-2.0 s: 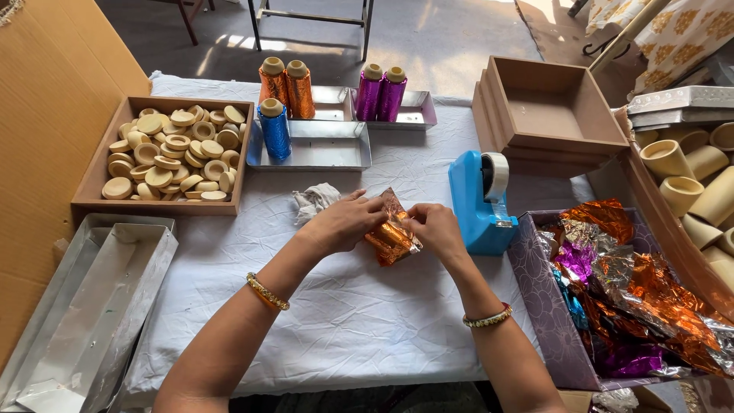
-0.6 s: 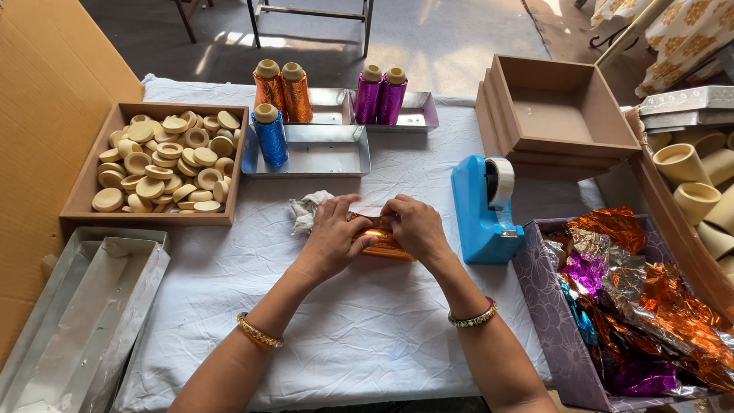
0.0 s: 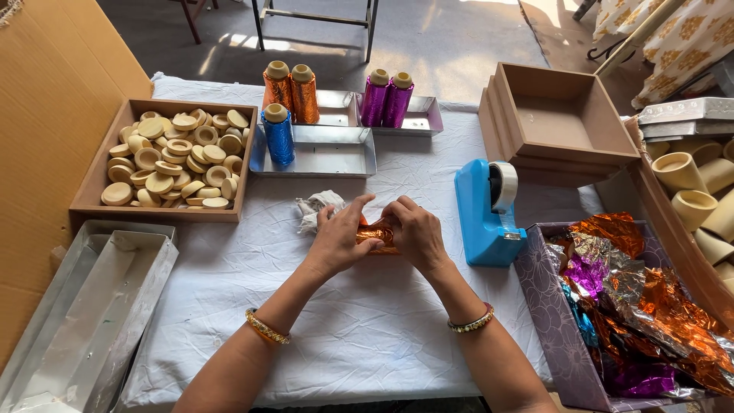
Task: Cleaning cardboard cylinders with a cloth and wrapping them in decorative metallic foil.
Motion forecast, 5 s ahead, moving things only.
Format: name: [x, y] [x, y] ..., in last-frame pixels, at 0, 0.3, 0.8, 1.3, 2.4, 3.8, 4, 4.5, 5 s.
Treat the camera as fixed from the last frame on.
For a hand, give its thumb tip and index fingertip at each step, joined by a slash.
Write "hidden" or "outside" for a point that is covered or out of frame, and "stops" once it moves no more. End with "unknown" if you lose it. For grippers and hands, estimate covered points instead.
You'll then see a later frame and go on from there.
left hand: [383, 243]/[369, 199] [383, 240]/[370, 197] [382, 239]/[370, 213] [381, 237]/[375, 225] [374, 241]/[374, 223] [369, 243]/[372, 208] stops
right hand: [390, 215]/[388, 217] [390, 214]/[388, 216] [387, 215]/[386, 216] [392, 219]/[389, 222] [382, 249]/[380, 233] [380, 224]/[385, 226] [382, 221]/[385, 222] [379, 227]/[385, 227] [378, 233]/[383, 230]

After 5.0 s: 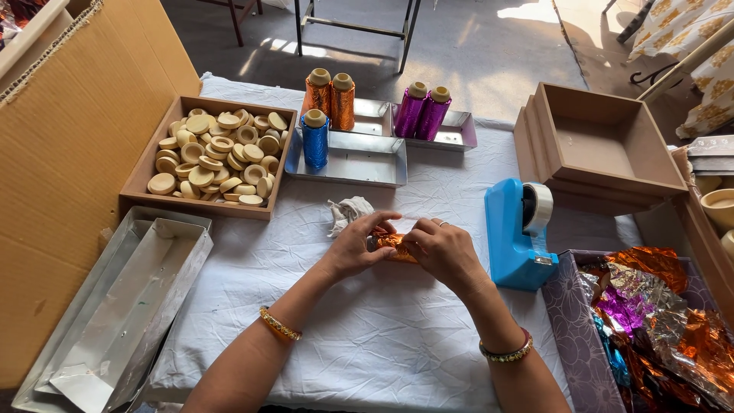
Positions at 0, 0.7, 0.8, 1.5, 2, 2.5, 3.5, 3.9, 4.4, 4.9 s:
left hand: [397, 254]/[402, 216] [396, 254]/[402, 217] [397, 255]/[403, 217] [396, 255]/[402, 218] [397, 256]/[403, 218] [398, 256]/[399, 235] [398, 249]/[388, 235] [400, 252]/[386, 220] [401, 253]/[399, 236] [399, 252]/[400, 237]
right hand: [405, 244]/[410, 241] [411, 241]/[410, 235] [410, 246]/[410, 240] [408, 236]/[413, 232] [409, 231]/[409, 231] [412, 224]/[410, 226] [411, 231]/[412, 231] stops

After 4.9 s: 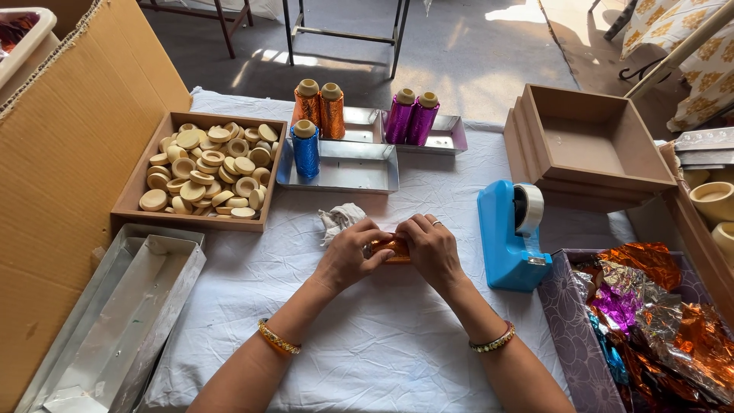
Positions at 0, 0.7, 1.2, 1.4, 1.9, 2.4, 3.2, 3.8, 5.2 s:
cylinder wrapped in orange foil: [395, 249] [396, 247] [394, 249] [399, 250] [405, 250] [410, 244] [398, 244] stops
left hand: [392, 254]/[392, 239] [393, 249]/[391, 226] [393, 252]/[393, 240] [393, 253]/[392, 242] [392, 255]/[390, 242] [387, 265]/[394, 229] [397, 260]/[399, 232] [390, 241]/[393, 223] [398, 236]/[398, 232]
right hand: [399, 233]/[403, 233] [410, 245]/[406, 240] [402, 259]/[403, 241] [403, 257]/[410, 237] [416, 268]/[410, 233] [410, 262]/[426, 218] [397, 264]/[424, 224] [391, 261]/[403, 243] [399, 228]/[403, 228]

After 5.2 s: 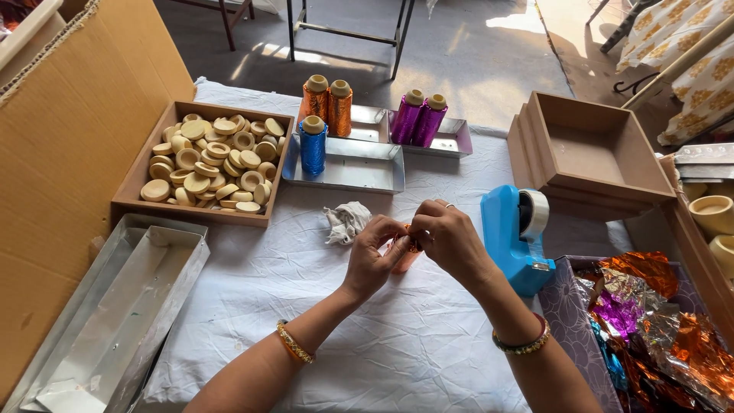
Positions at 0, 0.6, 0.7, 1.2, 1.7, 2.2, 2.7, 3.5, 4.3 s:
cylinder wrapped in orange foil: [405, 251] [404, 249] [407, 251] [408, 253] [409, 252] [407, 251] [407, 246] [439, 190] [445, 195]
left hand: [408, 239]/[408, 235] [404, 240]/[404, 229] [405, 247]/[407, 234] [410, 253]/[415, 247] [409, 254]/[414, 249] [410, 251]/[415, 246] [402, 251]/[406, 228] [361, 218]/[363, 198] [348, 202]/[353, 192]
right hand: [409, 232]/[413, 232] [409, 252]/[404, 239] [411, 254]/[407, 241] [419, 257]/[422, 241] [410, 260]/[415, 238] [412, 256]/[410, 242] [409, 263]/[408, 227] [428, 200]/[448, 184] [406, 231]/[403, 228]

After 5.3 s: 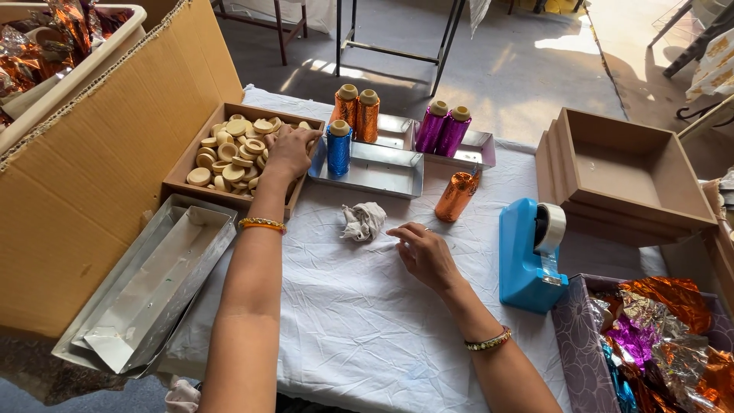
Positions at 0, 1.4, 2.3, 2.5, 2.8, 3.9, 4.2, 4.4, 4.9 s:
crumpled white cloth: [364, 221] [364, 221] [364, 221] [364, 221] [369, 221] [390, 218] [384, 215] [393, 212] [379, 216]
round beige cap: hidden hidden [274, 126] [326, 191] [358, 202] [372, 209] [376, 211] hidden hidden
left hand: [304, 148]/[319, 133] [336, 233]/[343, 220] [281, 121]/[286, 122] [326, 160]/[332, 163] [359, 187]/[362, 178] [377, 202]/[380, 172] [364, 202]/[390, 194] [375, 205]/[399, 194] [379, 202]/[404, 192]
right hand: [397, 244]/[389, 230] [398, 253]/[391, 245] [394, 249]/[388, 241] [371, 238]/[367, 216] [373, 237]/[363, 222] [387, 233]/[380, 218] [380, 242]/[382, 217] [387, 238]/[391, 213] [382, 237]/[384, 211]

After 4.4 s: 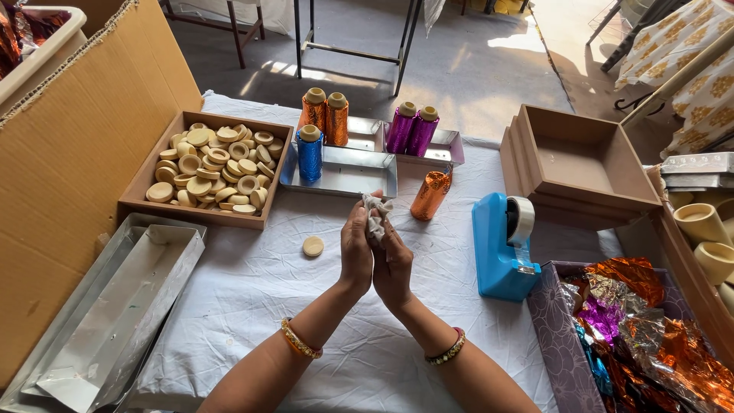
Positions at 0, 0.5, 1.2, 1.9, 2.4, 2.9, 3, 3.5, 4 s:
crumpled white cloth: [376, 215] [363, 220] [386, 224] [388, 225] [369, 232] [400, 222] [402, 223] stops
left hand: [356, 209]/[380, 195] [360, 205]/[385, 193] [368, 208]/[383, 193] [369, 217]/[377, 195] [358, 208]/[373, 187] [394, 222]/[399, 217] [394, 221]/[397, 219] [394, 225]/[396, 204] [389, 219]/[389, 210]
right hand: [370, 241]/[374, 215] [365, 240]/[366, 214] [374, 228]/[390, 197] [378, 234]/[378, 206] [374, 239]/[370, 209] [402, 221]/[398, 204] stops

